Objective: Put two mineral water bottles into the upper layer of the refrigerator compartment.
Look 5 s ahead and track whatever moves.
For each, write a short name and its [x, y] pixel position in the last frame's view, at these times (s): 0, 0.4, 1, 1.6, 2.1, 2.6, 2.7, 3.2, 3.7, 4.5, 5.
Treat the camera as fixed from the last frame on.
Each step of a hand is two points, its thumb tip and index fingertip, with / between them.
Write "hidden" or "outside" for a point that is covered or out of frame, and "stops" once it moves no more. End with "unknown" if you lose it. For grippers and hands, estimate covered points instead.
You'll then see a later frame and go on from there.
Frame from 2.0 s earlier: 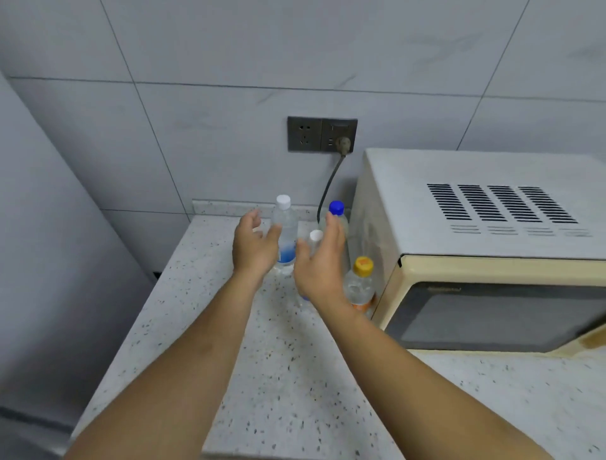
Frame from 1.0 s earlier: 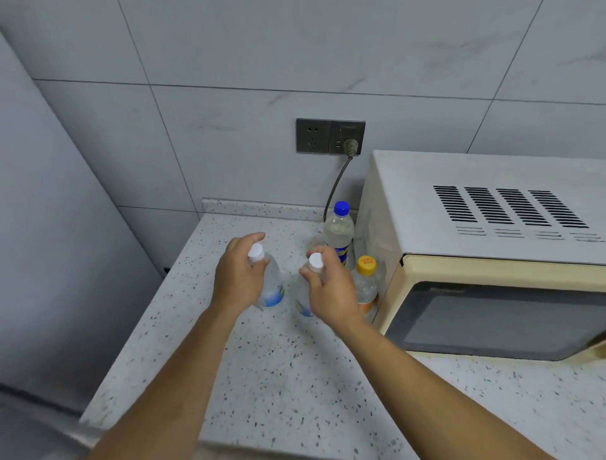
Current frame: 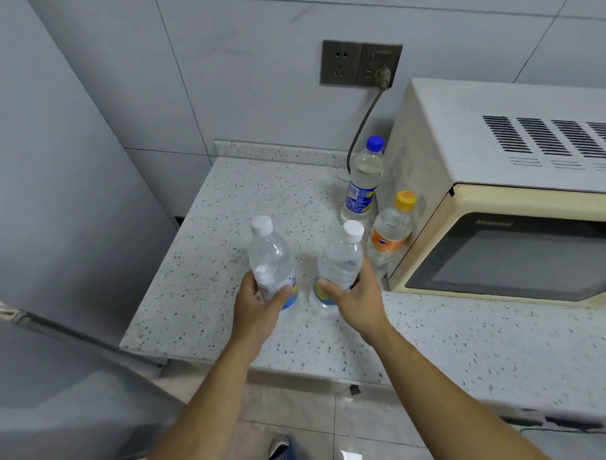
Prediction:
white-capped mineral water bottle: [272, 267] [269, 394] outside hidden outside outside outside outside outside outside outside
white-capped mineral water bottle: [339, 267] [341, 360] outside outside outside outside outside outside outside outside outside
left hand: [291, 287]/[273, 266] [263, 386]/[280, 378] outside unknown
right hand: [319, 280]/[340, 255] [341, 349]/[328, 337] outside outside outside outside outside outside outside outside outside

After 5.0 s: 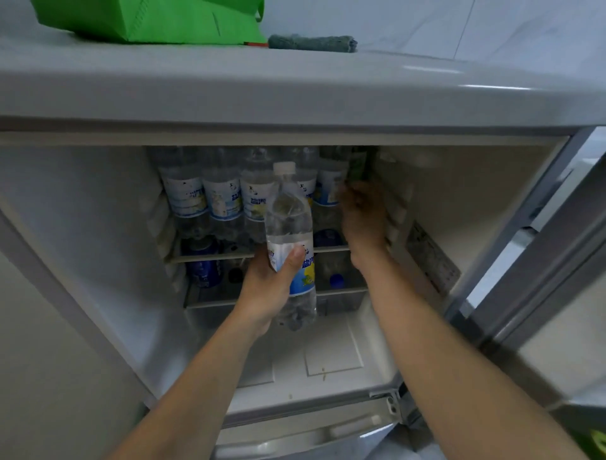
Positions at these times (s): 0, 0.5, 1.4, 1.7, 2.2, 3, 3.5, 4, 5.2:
white-capped mineral water bottle: [291, 248] [338, 212] [328, 190] [327, 188] [348, 189] [352, 185] [352, 184] [353, 185] hidden
left hand: [301, 247]/[296, 236] [339, 212]/[338, 205] [272, 217]/[246, 203] [269, 219]/[247, 201] [296, 218]/[282, 232] [286, 221]/[276, 226] [289, 226]/[284, 221] [288, 223]/[285, 227] outside
right hand: [339, 191]/[342, 189] [312, 253]/[338, 225] [302, 210]/[334, 191] [301, 209]/[332, 191] [324, 208]/[356, 191] [335, 203]/[360, 189] [336, 204]/[361, 191] [337, 205]/[359, 192] outside

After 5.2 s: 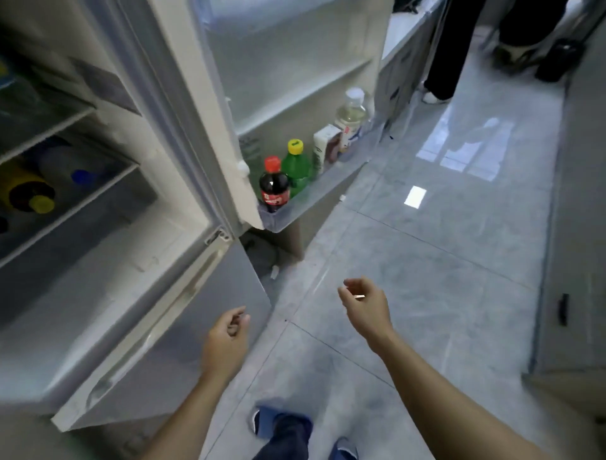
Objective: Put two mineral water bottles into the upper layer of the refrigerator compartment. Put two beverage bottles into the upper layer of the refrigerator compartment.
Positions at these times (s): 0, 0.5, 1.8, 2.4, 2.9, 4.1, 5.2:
blue-capped beverage bottle with dark blue label: hidden hidden hidden hidden [280, 23] [280, 23] [327, 52]
yellow-capped beverage bottle with orange label: hidden hidden hidden [327, 30] [327, 30] [327, 30] [346, 33]
left hand: [245, 318]/[246, 312] [286, 383]/[281, 381] [393, 263]/[392, 268] [407, 195]/[408, 199] [399, 167]/[400, 173] outside [329, 15]/[318, 2]
right hand: [340, 286]/[342, 285] [473, 416]/[476, 419] [551, 288]/[550, 293] [537, 217]/[539, 222] [496, 168]/[500, 173] [323, 0]/outside [347, 1]/outside

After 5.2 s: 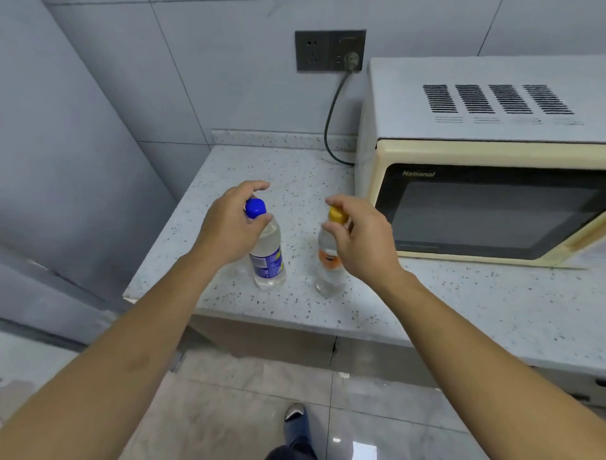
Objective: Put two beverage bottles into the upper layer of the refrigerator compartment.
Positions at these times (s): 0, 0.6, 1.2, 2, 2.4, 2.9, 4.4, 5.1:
blue-capped beverage bottle with dark blue label: [264, 247] [263, 248] [228, 312] outside outside outside outside outside
yellow-capped beverage bottle with orange label: [331, 252] [335, 255] [326, 288] outside outside outside outside outside
left hand: [267, 214]/[266, 186] [282, 267]/[263, 243] [237, 321]/[235, 303] outside outside outside outside outside
right hand: [327, 221]/[328, 200] [309, 276]/[336, 244] [304, 294]/[315, 282] outside outside outside outside outside

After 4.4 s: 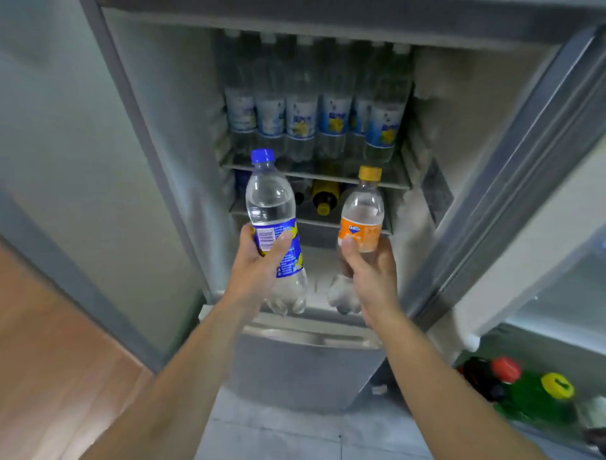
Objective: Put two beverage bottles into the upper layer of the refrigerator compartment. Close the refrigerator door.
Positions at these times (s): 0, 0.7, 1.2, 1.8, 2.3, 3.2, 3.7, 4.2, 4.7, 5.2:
blue-capped beverage bottle with dark blue label: [276, 233] [330, 118] [329, 116] [329, 118] [330, 121] [330, 121] [330, 121] [330, 121] [330, 121] hidden
yellow-capped beverage bottle with orange label: [358, 241] [377, 114] [364, 112] [363, 117] [362, 113] [362, 113] [362, 113] [362, 113] hidden hidden
upper refrigerator door: [540, 285] [540, 285] [540, 285] [540, 285] [540, 285] [540, 285] [602, 280] outside outside outside
left hand: [289, 234]/[276, 226] [340, 124]/[328, 102] [337, 134]/[315, 103] [316, 154]/[306, 123] [298, 226]/[292, 203] outside/[453, 455] [544, 450]/[562, 440] outside outside outside
right hand: [344, 237]/[352, 234] [361, 111]/[378, 106] [343, 118]/[371, 107] [350, 144]/[372, 136] [335, 238]/[345, 230] outside outside outside outside unknown

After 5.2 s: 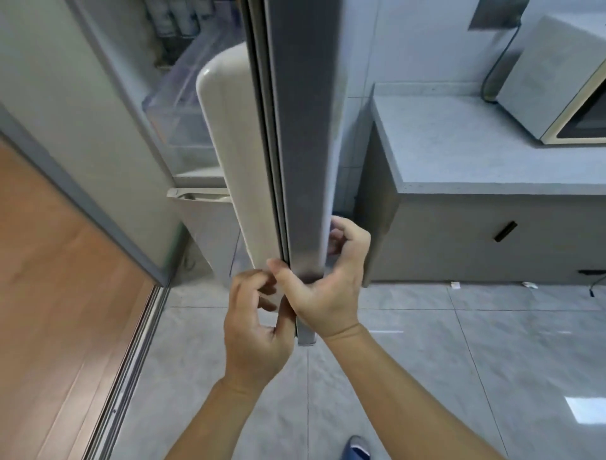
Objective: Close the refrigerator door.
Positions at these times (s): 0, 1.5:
upper refrigerator door: [270, 142] [198, 48]
left hand: [287, 297]/[277, 275] [134, 110]/[112, 79]
right hand: [274, 260]/[325, 222] [186, 99]/[196, 70]

